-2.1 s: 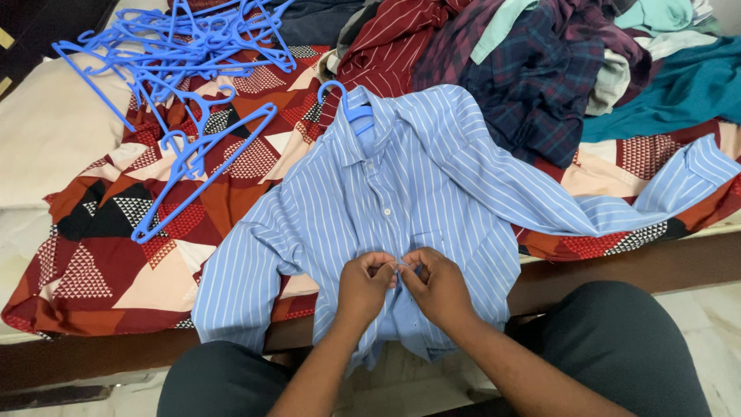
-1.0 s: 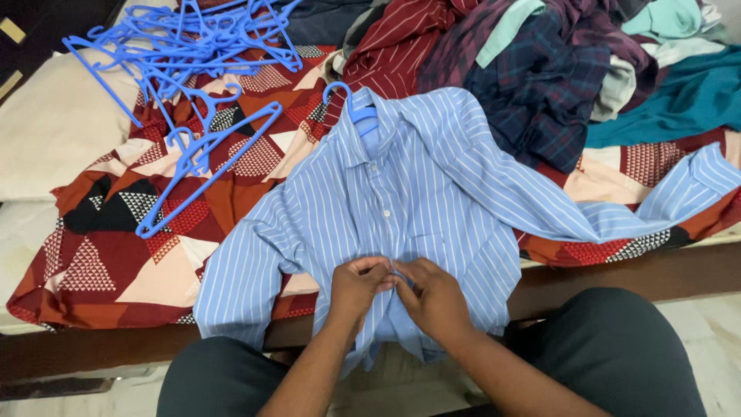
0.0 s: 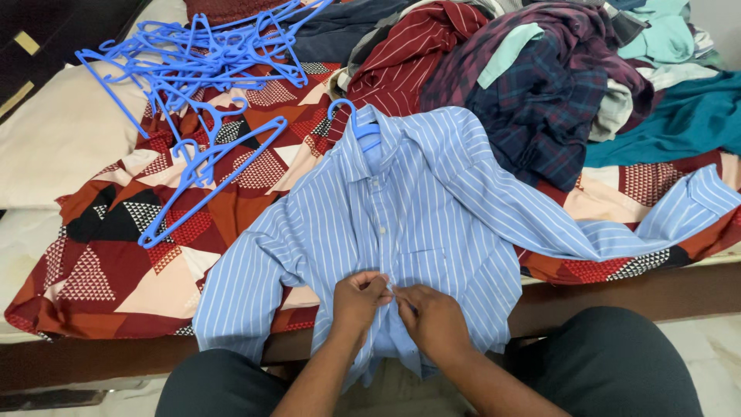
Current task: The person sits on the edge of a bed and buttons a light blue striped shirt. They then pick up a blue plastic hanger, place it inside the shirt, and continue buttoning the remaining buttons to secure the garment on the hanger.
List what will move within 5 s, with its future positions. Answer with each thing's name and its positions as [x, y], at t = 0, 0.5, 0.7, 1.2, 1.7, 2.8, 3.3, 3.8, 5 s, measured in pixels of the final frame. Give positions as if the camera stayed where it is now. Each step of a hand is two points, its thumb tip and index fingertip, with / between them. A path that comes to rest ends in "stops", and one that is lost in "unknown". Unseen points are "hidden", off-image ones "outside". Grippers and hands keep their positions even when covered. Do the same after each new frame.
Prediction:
left hand: [384, 278]/[389, 280] [385, 279]/[389, 280] [382, 279]/[386, 277] [378, 277]/[380, 274] [374, 275]/[374, 273] [356, 264]/[355, 257] [388, 296]/[381, 289] [383, 282]/[380, 287] [394, 294]/[374, 280]
right hand: [399, 303]/[395, 290] [395, 304]/[393, 281] [394, 303]/[389, 280] [391, 311]/[388, 278] [398, 311]/[386, 280] [420, 271]/[397, 263] [395, 309]/[400, 300] [394, 328]/[412, 327] [396, 301]/[388, 301]

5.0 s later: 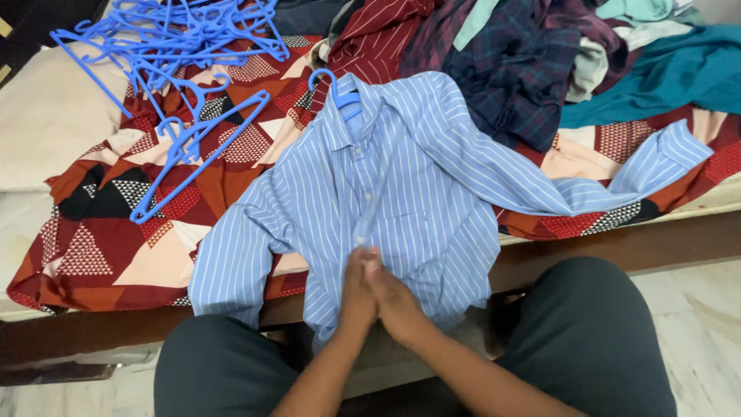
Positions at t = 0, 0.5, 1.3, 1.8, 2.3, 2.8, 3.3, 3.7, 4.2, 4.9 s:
left hand: [377, 261]/[359, 250] [375, 283]/[365, 281] [366, 298]/[352, 284] [350, 294]/[351, 292] [349, 279]/[338, 281] [379, 286]/[367, 268] [376, 278]/[367, 275] [374, 286]/[372, 277] [363, 287]/[361, 275] [374, 281]/[372, 279]
right hand: [378, 268]/[374, 269] [380, 285]/[382, 283] [382, 297]/[387, 292] [380, 308]/[389, 290] [398, 292]/[410, 265] [402, 287]/[407, 263] [394, 278]/[400, 273] [385, 282]/[388, 280] [374, 277]/[379, 276] [385, 274]/[379, 277]

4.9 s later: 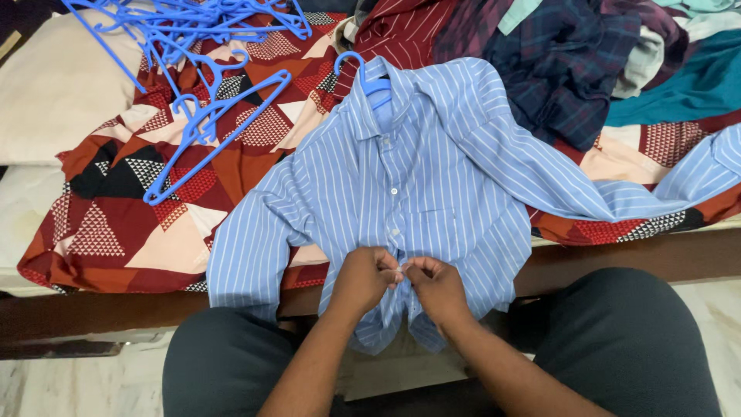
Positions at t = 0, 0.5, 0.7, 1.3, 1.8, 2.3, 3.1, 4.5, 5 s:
left hand: [397, 275]/[396, 273] [391, 271]/[393, 272] [394, 268]/[395, 269] [392, 267]/[395, 270] [393, 265]/[397, 266] [394, 263]/[397, 264] [388, 269]/[398, 264] [391, 259]/[388, 263] [392, 263]/[387, 267]

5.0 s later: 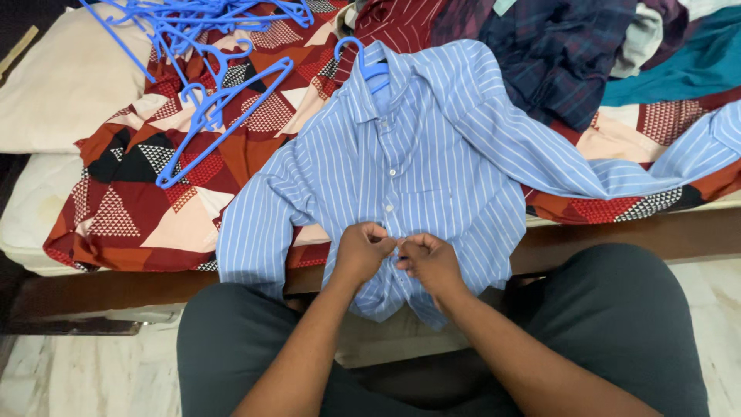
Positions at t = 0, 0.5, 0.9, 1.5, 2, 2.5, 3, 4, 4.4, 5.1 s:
left hand: [394, 242]/[390, 246] [393, 239]/[391, 242] [399, 235]/[395, 239] [369, 216]/[367, 222] [366, 222]/[362, 223] [406, 262]/[390, 272] [392, 244]/[376, 249] [401, 260]/[388, 268] [397, 260]/[384, 259] [396, 282]/[397, 270]
right hand: [403, 244]/[401, 248] [408, 246]/[403, 246] [394, 256]/[405, 249] [401, 253]/[402, 253] [410, 245]/[412, 246] [415, 244]/[418, 245] [409, 249]/[414, 252] [402, 258]/[402, 255] [403, 255]/[405, 253] [411, 256]/[413, 253]

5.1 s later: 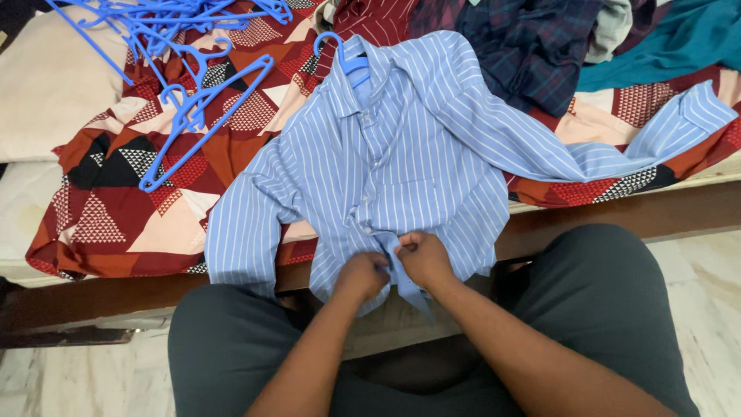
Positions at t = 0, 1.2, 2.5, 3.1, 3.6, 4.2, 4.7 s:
left hand: [382, 275]/[383, 264] [399, 255]/[396, 256] [382, 245]/[383, 242] [381, 246]/[382, 241] [382, 245]/[379, 240] [385, 221]/[388, 237] [385, 220]/[389, 237]
right hand: [396, 249]/[398, 246] [410, 240]/[414, 240] [395, 245]/[392, 241] [391, 243]/[390, 238] [384, 248]/[392, 238] [392, 244]/[393, 240] [397, 240]/[396, 235]

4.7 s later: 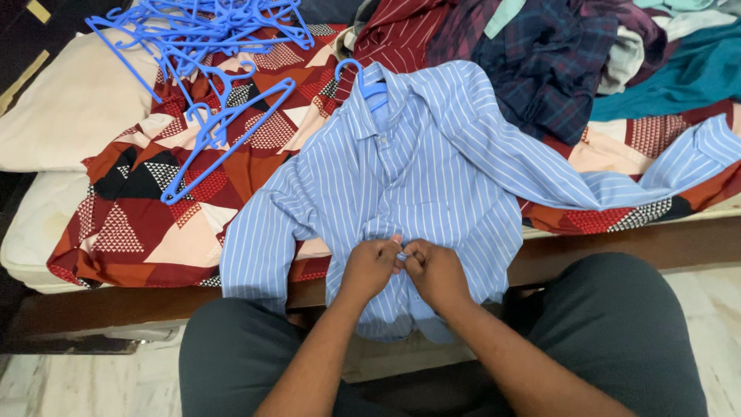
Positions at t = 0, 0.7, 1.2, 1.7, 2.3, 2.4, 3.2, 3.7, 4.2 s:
left hand: [398, 239]/[401, 256] [389, 244]/[392, 241] [393, 254]/[394, 244] [398, 254]/[394, 240] [355, 223]/[357, 216] [349, 221]/[352, 217] [366, 240]/[364, 247] [374, 248]/[367, 255] [370, 239]/[361, 235]
right hand: [410, 260]/[408, 254] [402, 259]/[398, 244] [404, 256]/[402, 253] [405, 256]/[403, 252] [406, 261]/[405, 257] [407, 259]/[406, 257] [412, 245]/[414, 246] [392, 259]/[398, 254] [393, 261]/[394, 268]

